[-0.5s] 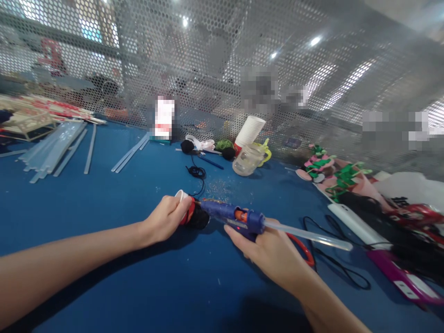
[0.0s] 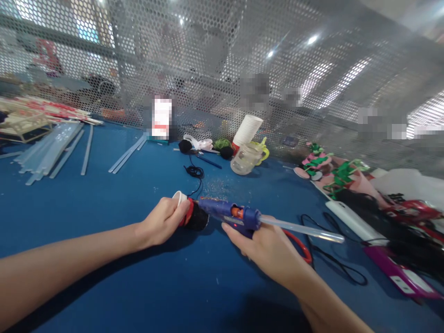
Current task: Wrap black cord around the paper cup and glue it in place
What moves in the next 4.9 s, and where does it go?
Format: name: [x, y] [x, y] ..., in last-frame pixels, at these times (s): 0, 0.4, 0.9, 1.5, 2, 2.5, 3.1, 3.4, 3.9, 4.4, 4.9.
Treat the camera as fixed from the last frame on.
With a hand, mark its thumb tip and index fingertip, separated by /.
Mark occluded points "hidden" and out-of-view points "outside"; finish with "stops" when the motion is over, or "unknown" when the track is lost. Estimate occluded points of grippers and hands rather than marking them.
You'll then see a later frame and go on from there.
blue hot glue gun: [234, 216] [236, 219] [236, 222] [235, 227] [233, 227] [224, 237] [241, 205] [248, 180] [248, 185] [248, 190] [248, 190]
left hand: [190, 199]/[180, 221] [190, 197]/[182, 222] [190, 196]/[182, 221] [188, 195]/[180, 218] [189, 194]/[179, 216] [187, 190]/[179, 211] [189, 198]/[177, 219] [189, 201]/[182, 222] [187, 206]/[178, 227] [187, 197]/[178, 216] [190, 198]/[183, 212]
right hand: [225, 224]/[237, 241] [227, 226]/[230, 233] [227, 230]/[229, 236] [228, 234]/[231, 241] [228, 232]/[230, 239] [225, 242]/[225, 250] [227, 218]/[232, 227] [240, 186]/[241, 193] [222, 183]/[223, 194] [205, 175]/[203, 185] [217, 170]/[216, 180]

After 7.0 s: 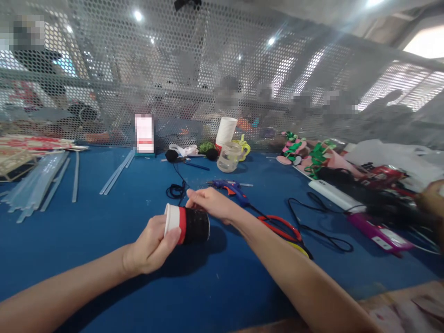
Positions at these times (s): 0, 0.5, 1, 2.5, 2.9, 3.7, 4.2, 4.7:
paper cup with red band and black wrapping: [187, 225] [183, 219] [180, 219] [185, 231] [185, 229] [183, 228] [180, 221] [181, 221]
blue hot glue gun: [231, 188] [231, 188] [231, 188] [231, 188] [231, 188] [231, 188] [229, 187] [225, 197]
left hand: [179, 229]/[174, 249] [181, 206]/[184, 224] [180, 205]/[180, 223] [189, 217]/[174, 238] [185, 214]/[179, 232] [186, 213]/[172, 231] [181, 214]/[168, 228] [179, 214]/[167, 230]
right hand: [186, 191]/[189, 211] [190, 223]/[184, 202] [193, 219]/[196, 221] [196, 211]/[176, 204] [199, 202]/[174, 202] [207, 190]/[194, 196] [228, 186]/[229, 181] [219, 211]/[218, 213]

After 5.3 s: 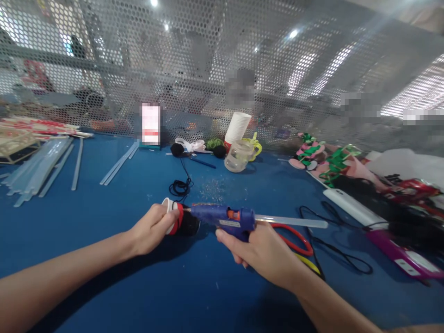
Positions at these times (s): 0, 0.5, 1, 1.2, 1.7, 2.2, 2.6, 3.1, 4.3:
blue hot glue gun: [228, 219] [227, 226] [226, 230] [226, 233] [224, 239] [226, 240] [227, 239] [228, 223] [224, 238]
right hand: [219, 232]/[226, 245] [220, 241]/[230, 261] [219, 240]/[225, 247] [220, 243]/[224, 249] [222, 247]/[223, 253] [223, 246]/[224, 252] [224, 245]/[227, 254] [220, 235]/[231, 248] [220, 245]/[222, 251]

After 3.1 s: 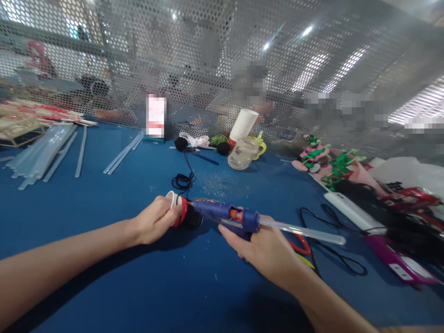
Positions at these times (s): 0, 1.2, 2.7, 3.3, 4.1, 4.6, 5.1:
blue hot glue gun: [231, 216] [226, 230] [230, 215] [229, 214] [239, 183] [237, 176] [235, 181]
left hand: [183, 205]/[169, 221] [181, 195]/[171, 214] [183, 204]/[168, 222] [183, 208]/[169, 224] [181, 206]/[165, 222] [181, 207]/[165, 222] [181, 211]/[166, 225]
right hand: [222, 228]/[232, 241] [222, 237]/[223, 243] [220, 226]/[230, 239] [221, 222]/[232, 241] [232, 194]/[234, 198] [233, 183]/[235, 194] [235, 180]/[240, 187]

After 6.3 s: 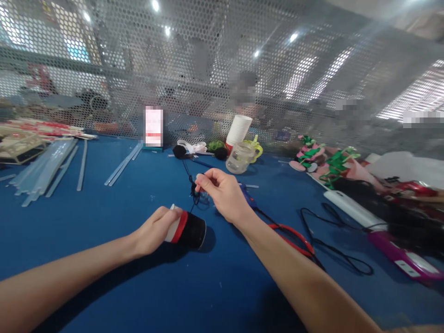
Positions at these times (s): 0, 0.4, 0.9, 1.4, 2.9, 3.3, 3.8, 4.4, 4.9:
paper cup with red band and black wrapping: [186, 228] [189, 231] [190, 233] [190, 236] [185, 223] [185, 227] [189, 230] [184, 221] [182, 217]
blue hot glue gun: [245, 194] [245, 194] [245, 194] [245, 194] [245, 194] [245, 194] [245, 194] [235, 188] [243, 177]
black cord: [196, 192] [193, 194] [184, 192] [183, 195] stops
left hand: [182, 208]/[171, 228] [183, 216]/[165, 238] [180, 229]/[167, 250] [180, 239]/[170, 260] [185, 203]/[189, 217] [194, 222]/[182, 235] [195, 223]/[182, 237] [186, 207]/[176, 224] [184, 205]/[172, 222]
right hand: [197, 175]/[199, 186] [191, 181]/[195, 192] [183, 193]/[188, 203] [179, 204]/[185, 213] [189, 241]/[189, 206] [180, 266]/[179, 213] [183, 265]/[180, 216] [241, 197]/[239, 198] [238, 192]/[238, 193]

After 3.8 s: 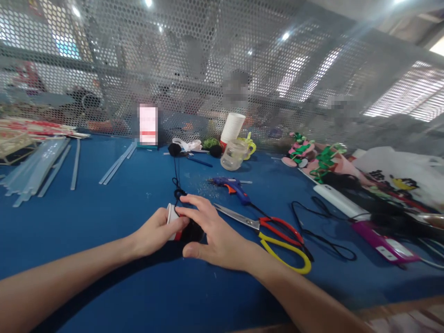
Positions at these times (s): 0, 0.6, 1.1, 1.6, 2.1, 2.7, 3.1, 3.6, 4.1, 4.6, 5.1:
paper cup with red band and black wrapping: [184, 225] [179, 217] [178, 213] [176, 211] [175, 210] [174, 209] [174, 209] [174, 209] [175, 209] stops
blue hot glue gun: [232, 185] [229, 185] [236, 173] [218, 211] [215, 216] [213, 225] [212, 226] [211, 229] [210, 232] [216, 217] [219, 215]
left hand: [189, 218]/[177, 233] [181, 203]/[171, 220] [179, 201]/[167, 218] [177, 196]/[171, 213] [176, 196]/[173, 213] [175, 195]/[174, 211] [175, 196]/[173, 211] [174, 196]/[174, 211] [174, 196]/[174, 211] [177, 198]/[172, 215] [177, 199]/[170, 217]
right hand: [178, 257]/[175, 212] [235, 194]/[234, 195] [231, 188]/[232, 189] [212, 222]/[215, 227] [212, 227]/[213, 230] [213, 230]/[219, 237] [214, 232]/[219, 239] [215, 236]/[215, 239] [214, 236]/[215, 239] [216, 225]/[217, 230] [215, 221]/[219, 228]

